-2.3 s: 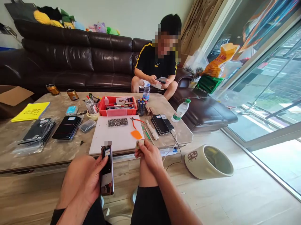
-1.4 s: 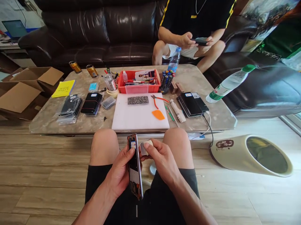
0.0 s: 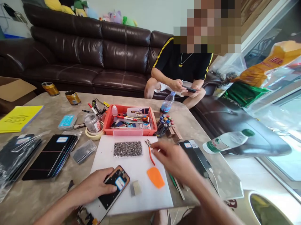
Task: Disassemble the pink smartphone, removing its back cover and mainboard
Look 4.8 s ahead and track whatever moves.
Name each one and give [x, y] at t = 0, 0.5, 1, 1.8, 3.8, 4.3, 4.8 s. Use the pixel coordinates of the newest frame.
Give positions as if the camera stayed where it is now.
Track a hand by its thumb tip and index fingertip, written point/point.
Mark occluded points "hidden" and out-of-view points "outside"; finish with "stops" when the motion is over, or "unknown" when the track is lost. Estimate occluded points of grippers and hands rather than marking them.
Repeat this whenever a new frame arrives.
pink smartphone with exposed internals: [104, 199] [111, 188] [117, 179] outside hidden hidden hidden
right hand: [153, 151]/[148, 149] [146, 116]/[144, 115] [145, 113]/[148, 114] [175, 192]/[172, 194] [185, 163]/[180, 152] [190, 159]/[182, 150] [190, 163]/[182, 153]

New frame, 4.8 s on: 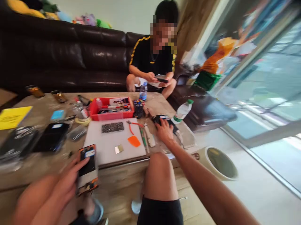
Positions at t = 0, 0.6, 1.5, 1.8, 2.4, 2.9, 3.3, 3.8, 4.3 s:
pink smartphone with exposed internals: hidden [88, 192] outside outside [99, 191] [111, 188] [106, 186] [106, 186] [100, 196]
small metal pry card: [119, 149] [119, 149] [121, 151] [118, 171] [117, 179] [118, 178] [117, 185] [117, 182] [116, 179]
right hand: [159, 130]/[155, 125] [127, 147]/[126, 145] [121, 148]/[122, 151] [114, 171]/[119, 175] [116, 175]/[116, 183] [120, 176]/[120, 185] [114, 178]/[116, 187] [114, 178]/[110, 185] [114, 173]/[115, 182]

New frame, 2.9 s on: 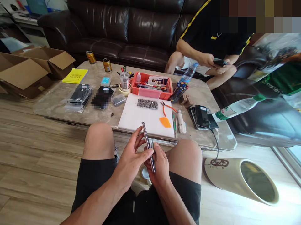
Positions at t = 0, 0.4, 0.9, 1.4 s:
pink smartphone with exposed internals: [149, 147] [145, 143] [146, 144] [138, 149]
left hand: [153, 148]/[143, 127] [145, 139]/[138, 127] [138, 135]/[140, 135] [133, 139]/[137, 131]

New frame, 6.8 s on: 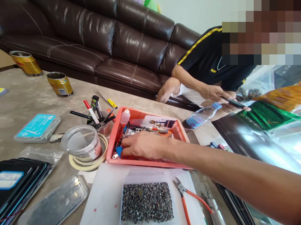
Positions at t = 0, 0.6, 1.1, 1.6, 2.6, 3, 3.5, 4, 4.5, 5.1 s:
right hand: [128, 155]/[127, 157] [131, 147]/[129, 149] [141, 145]/[140, 143] unknown

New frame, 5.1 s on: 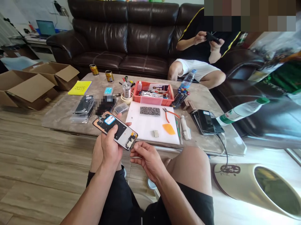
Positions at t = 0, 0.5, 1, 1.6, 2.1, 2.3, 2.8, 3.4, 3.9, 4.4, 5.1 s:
pink smartphone with exposed internals: [116, 130] [123, 132] [122, 128] [123, 127] [130, 135] [132, 141] [136, 145] [135, 144] [134, 144] [136, 145] [136, 148]
small SIM card tray: hidden [138, 151] [141, 141] [140, 129] hidden hidden hidden hidden hidden hidden [140, 129]
left hand: [120, 125]/[120, 116] [126, 127]/[126, 117] [122, 123]/[125, 117] [120, 119]/[129, 118] [129, 122]/[138, 129] [133, 128]/[141, 132] [136, 130]/[146, 136] [131, 130]/[145, 135] [130, 130]/[144, 133] [135, 137]/[135, 132] unknown
right hand: [135, 145]/[135, 150] [138, 147]/[139, 151] [144, 141]/[145, 144] [142, 131]/[141, 128] [135, 156]/[131, 152] [135, 163]/[135, 162] [142, 167]/[140, 167] [146, 166]/[141, 156] [140, 163]/[144, 154] [140, 162]/[141, 157] [144, 167]/[138, 161]

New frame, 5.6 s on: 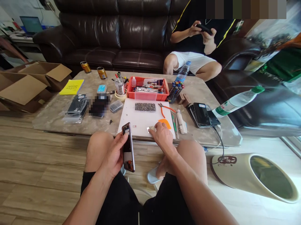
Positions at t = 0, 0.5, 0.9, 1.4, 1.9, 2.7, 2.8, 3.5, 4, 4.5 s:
pink smartphone with exposed internals: [128, 148] [133, 164] [136, 169] [138, 167] [136, 183] [134, 183] [133, 182] [132, 177] [130, 177] [131, 170]
small metal pry card: [150, 129] [149, 147] [152, 148] [154, 149] [150, 157] hidden hidden [145, 167] [144, 167] hidden
left hand: [129, 134]/[129, 132] [136, 147]/[136, 143] [140, 152]/[137, 145] [142, 152]/[138, 144] [142, 168]/[136, 158] [137, 165]/[136, 161] [137, 164]/[135, 162] [131, 161]/[131, 158] [130, 161]/[129, 155] [135, 156]/[131, 153]
right hand: [151, 129]/[155, 127] [149, 142]/[148, 150] [147, 143]/[148, 153] [149, 144]/[153, 155] [146, 155]/[148, 164] [142, 168]/[142, 174] [142, 171]/[142, 178] [142, 162]/[146, 174] [141, 162]/[146, 175] [140, 165]/[141, 170]

